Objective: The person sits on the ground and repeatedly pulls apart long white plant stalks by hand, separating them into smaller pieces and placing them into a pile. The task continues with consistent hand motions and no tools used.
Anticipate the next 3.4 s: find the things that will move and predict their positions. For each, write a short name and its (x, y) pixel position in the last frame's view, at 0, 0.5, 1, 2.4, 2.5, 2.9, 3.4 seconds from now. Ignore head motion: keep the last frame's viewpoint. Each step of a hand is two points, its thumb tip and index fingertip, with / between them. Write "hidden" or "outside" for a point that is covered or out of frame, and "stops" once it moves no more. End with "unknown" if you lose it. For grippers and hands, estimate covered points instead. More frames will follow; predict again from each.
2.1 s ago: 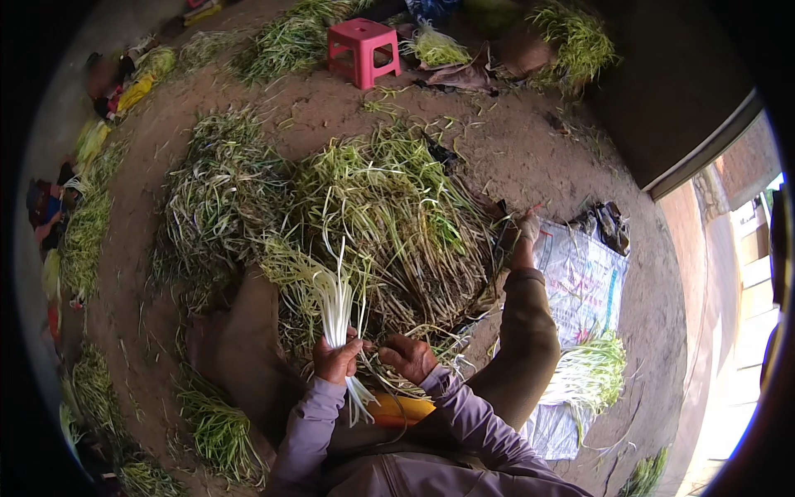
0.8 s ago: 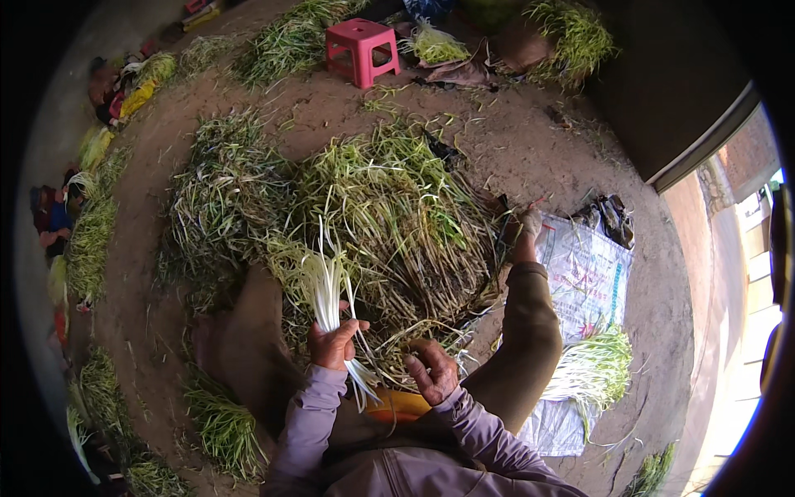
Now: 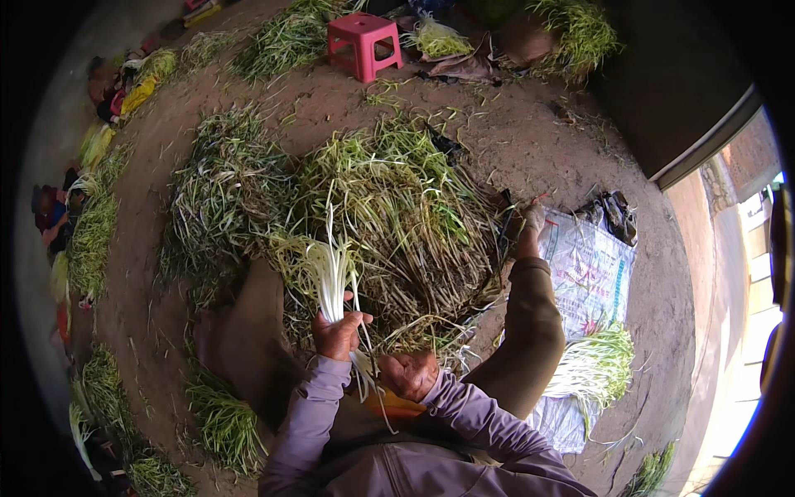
bunch of peeled white stalks: (332, 298) (323, 300) (348, 312) (327, 311) (328, 316) (295, 311) (290, 310)
left hand: (358, 313)/(347, 295) (350, 314)/(345, 300) (370, 333)/(365, 326) (352, 322)/(348, 323) (352, 327)/(349, 326) (323, 317)/(319, 316) (310, 313)/(310, 310)
right hand: (387, 378)/(385, 372) (405, 361)/(399, 349) (377, 314)/(375, 315) (370, 362)/(370, 361) (373, 362)/(372, 361) (399, 383)/(399, 380) (408, 385)/(413, 385)

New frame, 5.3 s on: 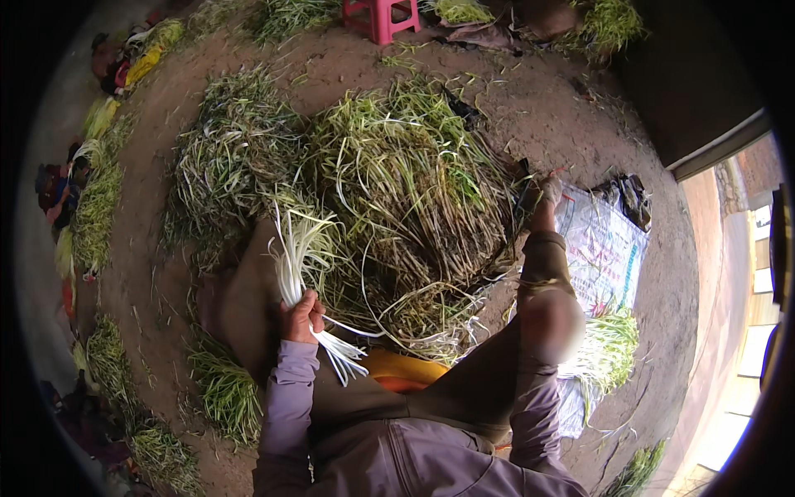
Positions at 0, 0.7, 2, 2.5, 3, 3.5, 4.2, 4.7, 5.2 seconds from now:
bunch of peeled white stalks: (292, 286) (320, 288) (280, 293) (295, 291) (304, 289) (300, 293) (315, 288) (315, 293) (315, 294)
handful of unpeeled green-brown stalks: hidden hidden hidden (432, 190) (423, 195) (460, 161) (445, 203) (440, 210) (440, 210)
left hand: (310, 292)/(312, 299) (343, 296)/(343, 300) (295, 299)/(303, 303) (310, 297)/(314, 304) (319, 296)/(321, 302) (317, 297)/(321, 306) (329, 295)/(331, 305) (332, 296)/(334, 304) (334, 299)/(336, 304)
right hand: (537, 312)/(534, 306) (366, 335)/(371, 324) (442, 288)/(449, 288) (431, 243)/(444, 220) (425, 240)/(442, 221) (470, 204)/(464, 185) (448, 239)/(450, 230) (405, 242)/(407, 238) (399, 248)/(406, 247)

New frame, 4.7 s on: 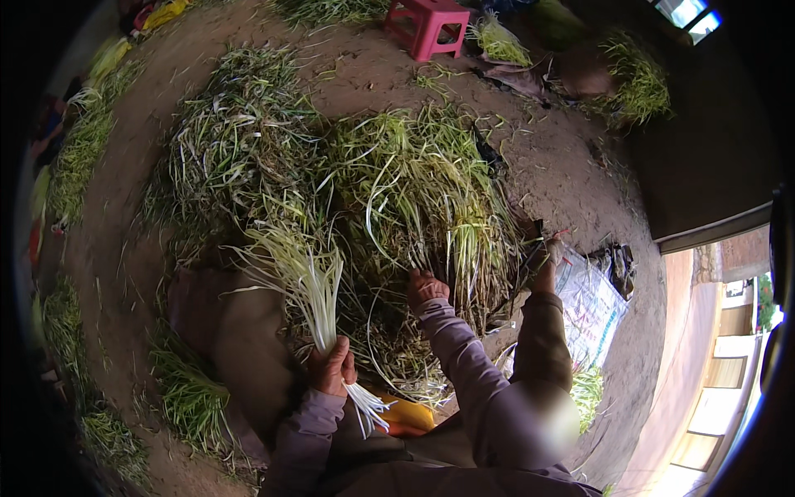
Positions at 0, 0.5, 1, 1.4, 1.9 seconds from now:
bunch of peeled white stalks: (323, 332) (324, 333) (325, 335) (331, 340) (356, 346)
single long unpeeled stalk: (410, 242) (414, 249) (373, 308) (356, 342) (380, 345)
left hand: (344, 340)/(343, 346) (345, 343)/(344, 346) (352, 349)/(342, 345) (359, 360)/(348, 351) (378, 367)/(370, 359)
right hand: (414, 282)/(415, 278) (408, 289)/(414, 289) (384, 385)/(386, 375) (375, 413)/(378, 405) (387, 352)/(384, 352)

